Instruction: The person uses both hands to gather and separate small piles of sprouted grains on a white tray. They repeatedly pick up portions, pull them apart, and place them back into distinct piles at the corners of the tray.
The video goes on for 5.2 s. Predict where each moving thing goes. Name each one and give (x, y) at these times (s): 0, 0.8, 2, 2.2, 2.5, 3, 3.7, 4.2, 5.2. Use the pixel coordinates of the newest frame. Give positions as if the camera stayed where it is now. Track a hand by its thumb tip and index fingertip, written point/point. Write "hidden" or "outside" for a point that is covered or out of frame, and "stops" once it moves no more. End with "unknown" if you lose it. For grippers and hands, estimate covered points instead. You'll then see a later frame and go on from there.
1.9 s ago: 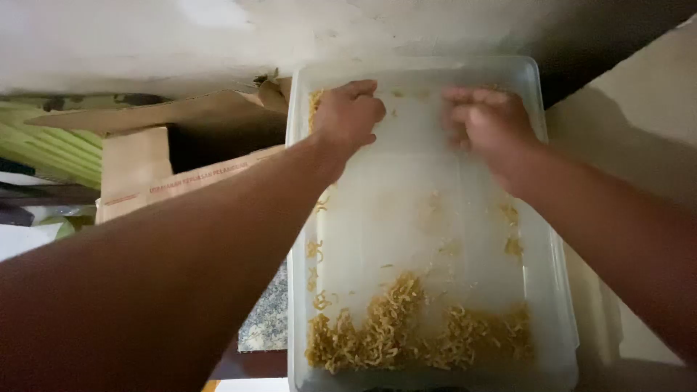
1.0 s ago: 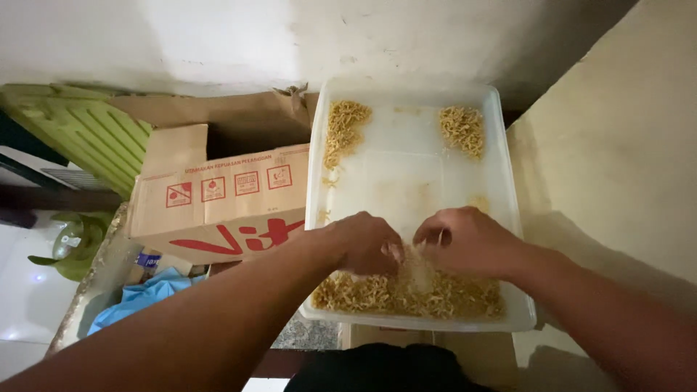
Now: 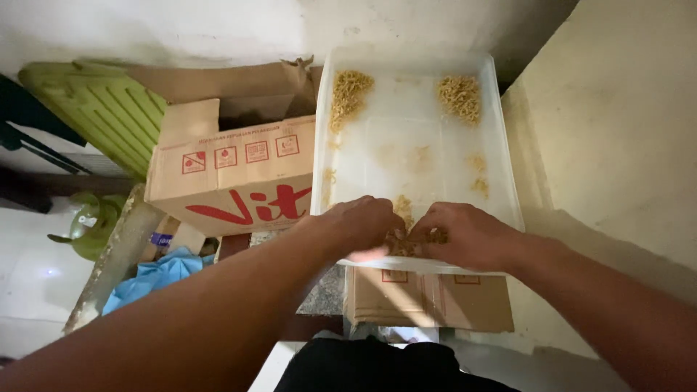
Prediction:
pile of yellow noodle-like sprouts: (392, 237) (397, 248) hidden hidden hidden hidden hidden hidden (356, 252)
pile of yellow noodle-like sprouts: (433, 237) (447, 257) hidden hidden (467, 258) hidden hidden hidden (456, 259)
left hand: (383, 246)/(404, 239) (387, 256)/(404, 253) (377, 253)/(396, 254) (381, 252)/(392, 257) (410, 249)/(403, 254) (398, 252)/(375, 256) (397, 254)/(350, 258) (388, 258)/(388, 204) (371, 244)/(364, 222)
right hand: (416, 254)/(413, 240) (450, 255)/(435, 241) (440, 261)/(430, 265) (457, 260)/(449, 261) (430, 242)/(423, 242) (425, 262)/(419, 261) (435, 257)/(423, 265) (420, 254)/(441, 226) (431, 249)/(445, 239)

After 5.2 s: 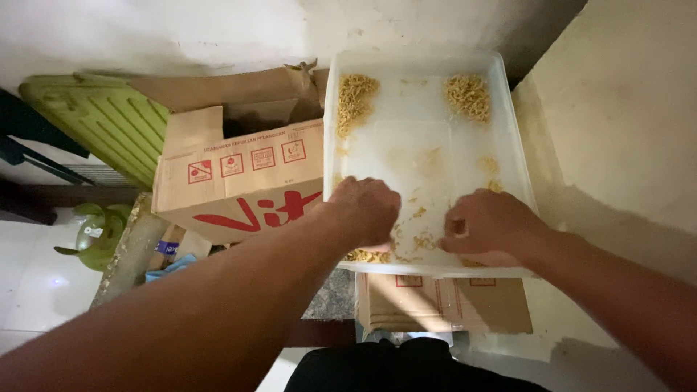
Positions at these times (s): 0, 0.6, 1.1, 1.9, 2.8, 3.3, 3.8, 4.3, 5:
pile of yellow noodle-like sprouts: (368, 254) (371, 246) (373, 241) hidden (354, 239) (356, 245) (364, 242) (372, 246) (387, 244)
pile of yellow noodle-like sprouts: (470, 259) (473, 247) (475, 237) (484, 253) (484, 253) (487, 255) (483, 248) (483, 252) (480, 244)
left hand: (384, 245)/(376, 222) (373, 248)/(372, 251) (380, 250)/(376, 221) (412, 245)/(430, 223) (380, 179)/(383, 181) (373, 240)/(372, 240) (379, 225)/(370, 209) (387, 208)/(396, 213) (391, 229)/(390, 221)
right hand: (445, 249)/(459, 239) (431, 253)/(470, 266) (459, 267)/(465, 248) (470, 223)/(467, 174) (476, 211)/(471, 198) (479, 258)/(472, 242) (475, 222)/(470, 220) (466, 205)/(466, 204) (462, 201)/(460, 198)

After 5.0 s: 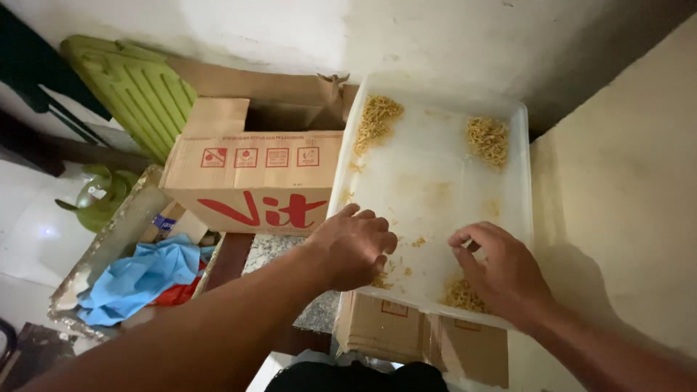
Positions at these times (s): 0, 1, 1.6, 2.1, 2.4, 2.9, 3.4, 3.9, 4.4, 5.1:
pile of yellow noodle-like sprouts: (376, 279) hidden hidden hidden hidden hidden hidden hidden (381, 267) (366, 269)
pile of yellow noodle-like sprouts: (466, 294) (467, 281) (462, 284) (465, 282) (472, 279) (467, 280) (465, 279) (460, 281) (470, 293) (462, 289)
left hand: (383, 263)/(383, 254) (388, 264)/(381, 253) (383, 260)/(373, 256) (386, 264)/(373, 258) (395, 269)/(377, 256) (390, 270)/(376, 256) (392, 261)/(377, 248) (377, 262)/(379, 248) (373, 256)/(376, 246) (357, 276)/(377, 258)
right hand: (456, 250)/(455, 245) (452, 262)/(459, 251) (447, 269)/(452, 254) (442, 266)/(453, 261) (447, 263)/(455, 256) (448, 261)/(453, 256) (445, 260)/(455, 259) (437, 262)/(449, 255) (471, 275)/(466, 273) (466, 273)/(456, 272)

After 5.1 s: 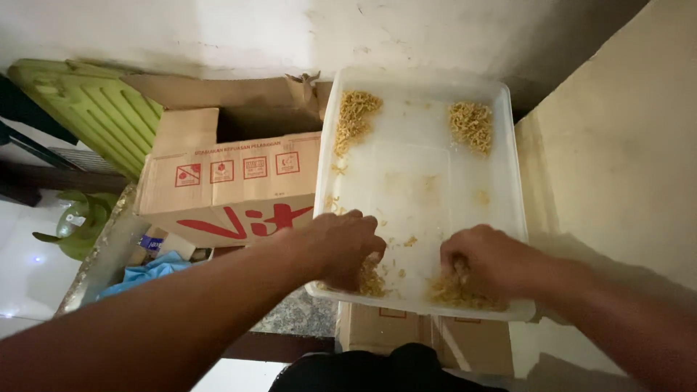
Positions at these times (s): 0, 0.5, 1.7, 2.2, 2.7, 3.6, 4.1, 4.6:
pile of yellow noodle-like sprouts: (464, 287) (466, 291) (463, 291) (479, 298) (485, 304) (477, 301) (478, 297) (473, 294)
left hand: (353, 288)/(373, 265) (364, 270)/(360, 271) (375, 251)/(380, 248) (377, 242)/(375, 241) (367, 251)/(360, 242) (378, 240)/(362, 242) (374, 244)/(359, 249) (378, 238)/(364, 243)
right hand: (467, 271)/(456, 272) (464, 264)/(453, 257) (476, 292)/(462, 276) (462, 271)/(452, 268) (439, 268)/(441, 265) (430, 254)/(425, 246) (440, 264)/(439, 265) (441, 245)/(448, 248)

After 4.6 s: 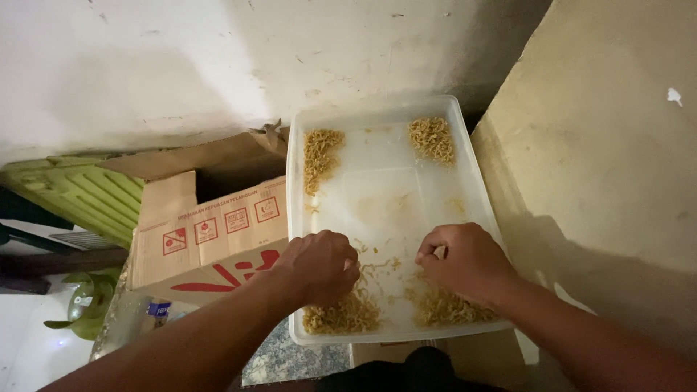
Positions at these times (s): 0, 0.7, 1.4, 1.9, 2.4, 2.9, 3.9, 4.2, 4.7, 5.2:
pile of yellow noodle-like sprouts: (342, 310) (343, 313) (341, 328) (337, 316) (333, 305) stops
pile of yellow noodle-like sprouts: (451, 305) (439, 305) (446, 320) (455, 308) (463, 297) stops
left hand: (353, 267)/(343, 274) (349, 284)/(360, 259) (375, 314)/(381, 297) (366, 323)/(342, 319) (364, 296)/(377, 257) (335, 228)/(326, 218) (358, 182)/(353, 168) (367, 169)/(369, 143) (391, 206)/(385, 206) (387, 285)/(378, 287)
right hand: (416, 260)/(426, 260) (418, 276)/(421, 262) (401, 301)/(394, 278) (431, 319)/(430, 315) (406, 282)/(401, 265) (428, 232)/(429, 225) (412, 171)/(410, 154) (404, 185)/(398, 154) (387, 204)/(400, 201) (403, 287)/(417, 284)

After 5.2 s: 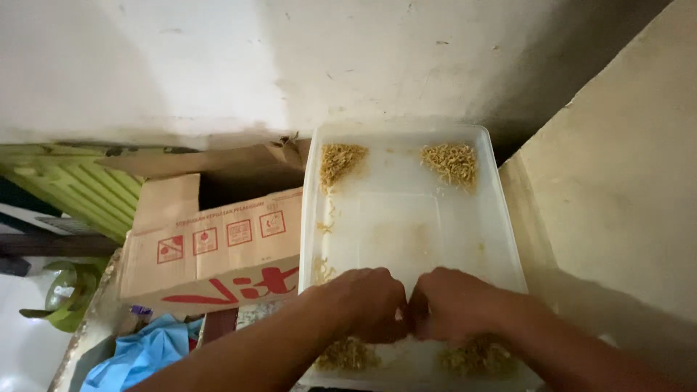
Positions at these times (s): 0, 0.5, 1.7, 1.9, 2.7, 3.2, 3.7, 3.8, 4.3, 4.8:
pile of yellow noodle-like sprouts: (346, 354) hidden (328, 309) (330, 314) (344, 349) (345, 352) (347, 350) (347, 349) (349, 347) (362, 349)
pile of yellow noodle-like sprouts: (477, 357) hidden (480, 380) (480, 377) (478, 366) (475, 365) (477, 365) (478, 365) (480, 365) (458, 359)
left hand: (400, 329)/(389, 327) (394, 347)/(360, 345) (403, 373)/(382, 372) (396, 384)/(374, 384) (366, 329)/(363, 277) (347, 340)/(344, 320) (368, 359)/(372, 361) (364, 358)/(361, 362) (367, 305)/(356, 264) (369, 339)/(354, 299)
right hand: (417, 333)/(431, 330) (432, 363)/(460, 362) (426, 358)/(433, 349) (444, 379)/(447, 369) (447, 345)/(448, 315) (466, 351)/(462, 335) (449, 363)/(463, 359) (461, 363)/(468, 364) (444, 335)/(457, 278) (458, 365)/(472, 342)

